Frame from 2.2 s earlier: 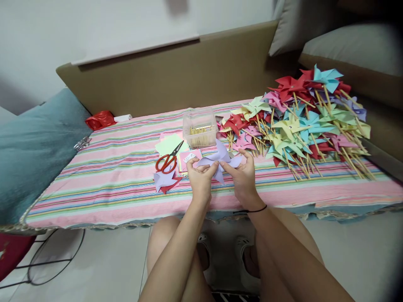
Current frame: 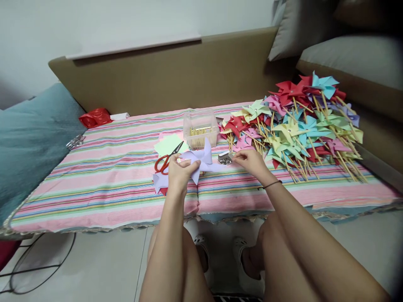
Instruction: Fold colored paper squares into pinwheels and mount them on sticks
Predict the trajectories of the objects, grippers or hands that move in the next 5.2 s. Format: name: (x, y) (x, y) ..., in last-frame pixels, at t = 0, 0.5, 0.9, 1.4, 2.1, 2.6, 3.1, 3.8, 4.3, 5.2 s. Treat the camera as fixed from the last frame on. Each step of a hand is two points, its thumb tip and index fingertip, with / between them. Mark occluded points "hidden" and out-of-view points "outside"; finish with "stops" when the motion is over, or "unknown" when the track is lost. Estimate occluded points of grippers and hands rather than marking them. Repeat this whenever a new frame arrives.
purple paper pinwheel: (203, 162) (194, 161) (199, 159) (207, 159) (220, 159) (220, 157) (220, 156) (221, 156) (221, 157) (223, 160)
silver thumbtack: hidden hidden hidden (233, 151) (221, 161) (224, 162) (223, 162) (223, 162) (222, 161) hidden
left hand: (201, 160)/(183, 155) (192, 160)/(175, 155) (197, 158)/(180, 154) (206, 159)/(187, 154) (219, 162)/(200, 154) (221, 160)/(200, 154) stops
right hand: (234, 158)/(234, 160) (228, 158)/(226, 162) (229, 157)/(228, 161) (233, 149)/(236, 151) (225, 162)/(224, 162) (226, 162)/(224, 164) (226, 161)/(224, 163) (225, 161)/(224, 160) (223, 162)/(226, 161) (224, 163)/(239, 143)

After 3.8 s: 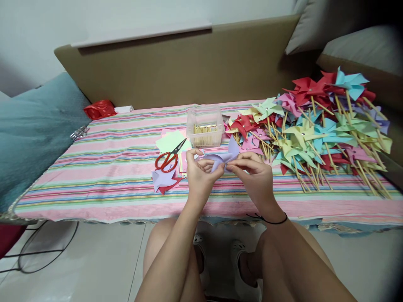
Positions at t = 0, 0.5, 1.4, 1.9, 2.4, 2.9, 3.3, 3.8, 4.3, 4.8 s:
purple paper pinwheel: (224, 159) (225, 160) (227, 164) (227, 167) (229, 167) (228, 164) (230, 164) (222, 166) (230, 171) (221, 162)
left hand: (225, 165)/(202, 156) (225, 164)/(202, 157) (225, 167)/(204, 155) (226, 169)/(207, 157) (225, 171)/(207, 157) (228, 166)/(208, 155) (233, 170)/(212, 154) (222, 164)/(205, 157) (224, 173)/(219, 154) (211, 172)/(214, 154)
right hand: (228, 164)/(228, 163) (227, 165)/(230, 165) (228, 168)/(246, 146) (229, 167)/(244, 148) (230, 168)/(245, 148) (231, 167)/(244, 143) (231, 167)/(242, 147) (238, 150)/(242, 142) (196, 120)/(198, 121) (199, 131)/(200, 130)

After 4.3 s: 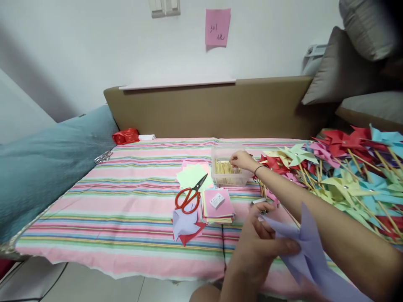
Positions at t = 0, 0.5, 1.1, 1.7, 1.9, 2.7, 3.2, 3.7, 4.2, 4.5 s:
purple paper pinwheel: (305, 247) (291, 232) (281, 233) (268, 222) (273, 223) (264, 231) (268, 232) (275, 234) (272, 242) (270, 241)
wooden stick: hidden hidden hidden (281, 203) (296, 244) (286, 237) (289, 236) (296, 240) (293, 247) (290, 248)
left hand: (303, 254)/(273, 212) (288, 251)/(267, 210) (282, 237)/(260, 205) (271, 216)/(248, 194) (273, 221)/(248, 195) (273, 230)/(239, 191) (277, 232)/(245, 197) (281, 234)/(250, 198) (286, 231)/(255, 202) (273, 224)/(250, 202)
right hand: (225, 157)/(226, 158) (235, 173)/(234, 170) unknown

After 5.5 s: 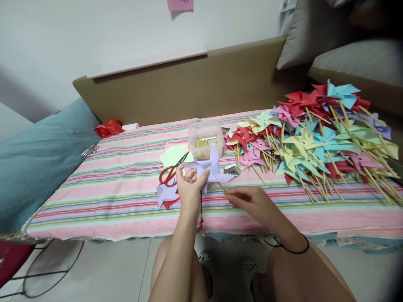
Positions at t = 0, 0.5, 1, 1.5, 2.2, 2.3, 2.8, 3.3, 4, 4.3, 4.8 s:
purple paper pinwheel: (210, 171) (214, 166) (215, 167) (218, 163) (216, 162) (220, 162) (223, 157) (225, 156) (214, 149) (226, 138) (347, 148)
silver thumbtack: hidden (215, 167) (215, 167) (217, 163) (216, 162) (220, 162) (224, 157) (225, 156) (214, 149) (227, 138) hidden
wooden stick: (222, 188) (228, 185) (227, 187) (229, 184) (228, 185) (232, 186) (231, 177) (232, 177) (225, 172) (238, 166) (354, 178)
left hand: (210, 170)/(190, 164) (207, 169)/(201, 168) (211, 172)/(201, 170) (218, 176)/(208, 168) (225, 176)/(217, 173) (215, 170)/(211, 170) (221, 175)/(215, 179) (233, 181)/(230, 177) (231, 174)/(228, 172) (236, 177)/(234, 170) (232, 181)/(235, 183)
right hand: (226, 196)/(222, 196) (230, 194)/(228, 196) (230, 196)/(228, 202) (232, 193)/(230, 196) (230, 193)/(229, 198) (233, 191)/(233, 199) (233, 187)/(229, 188) (233, 187)/(231, 191) (230, 188)/(228, 188) (245, 179)/(242, 179) (358, 188)/(352, 191)

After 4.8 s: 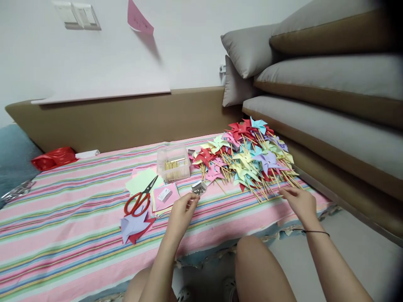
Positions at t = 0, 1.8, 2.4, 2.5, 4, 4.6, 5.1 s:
purple paper pinwheel: (269, 162) (253, 150) stops
pink paper square: (166, 197) (166, 197) (166, 197) (165, 201) (167, 181) (183, 181) (177, 186)
left hand: (197, 199)/(200, 201) (183, 200)/(186, 198) (158, 204)/(159, 198) (164, 202)/(161, 197) unknown
right hand: (280, 189)/(279, 192) (270, 167)/(269, 167) (177, 198)/(173, 199) (175, 201)/(171, 202) (184, 180)/(183, 182) (193, 176)/(194, 178) (196, 181)/(194, 183)

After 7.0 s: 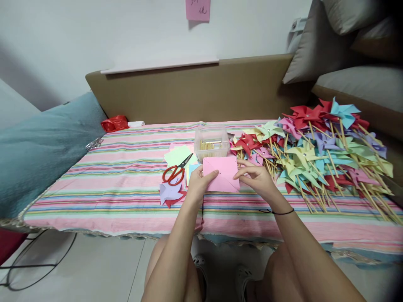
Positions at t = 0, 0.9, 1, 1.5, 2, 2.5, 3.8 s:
pink paper square: (221, 174) (221, 172) (221, 172) (223, 174) (223, 173) (221, 174) (232, 175)
left hand: (221, 171)/(218, 166) (223, 178)/(216, 165) (224, 178)/(217, 166) (227, 180)/(220, 168) (226, 173)/(221, 167) (225, 173)/(216, 166) (230, 171)/(220, 167)
right hand: (237, 176)/(234, 178) (235, 176)/(234, 174) (234, 175)/(233, 175) (230, 172)/(232, 172) (229, 173)/(233, 173) (229, 172)/(232, 167) (237, 176)/(248, 160)

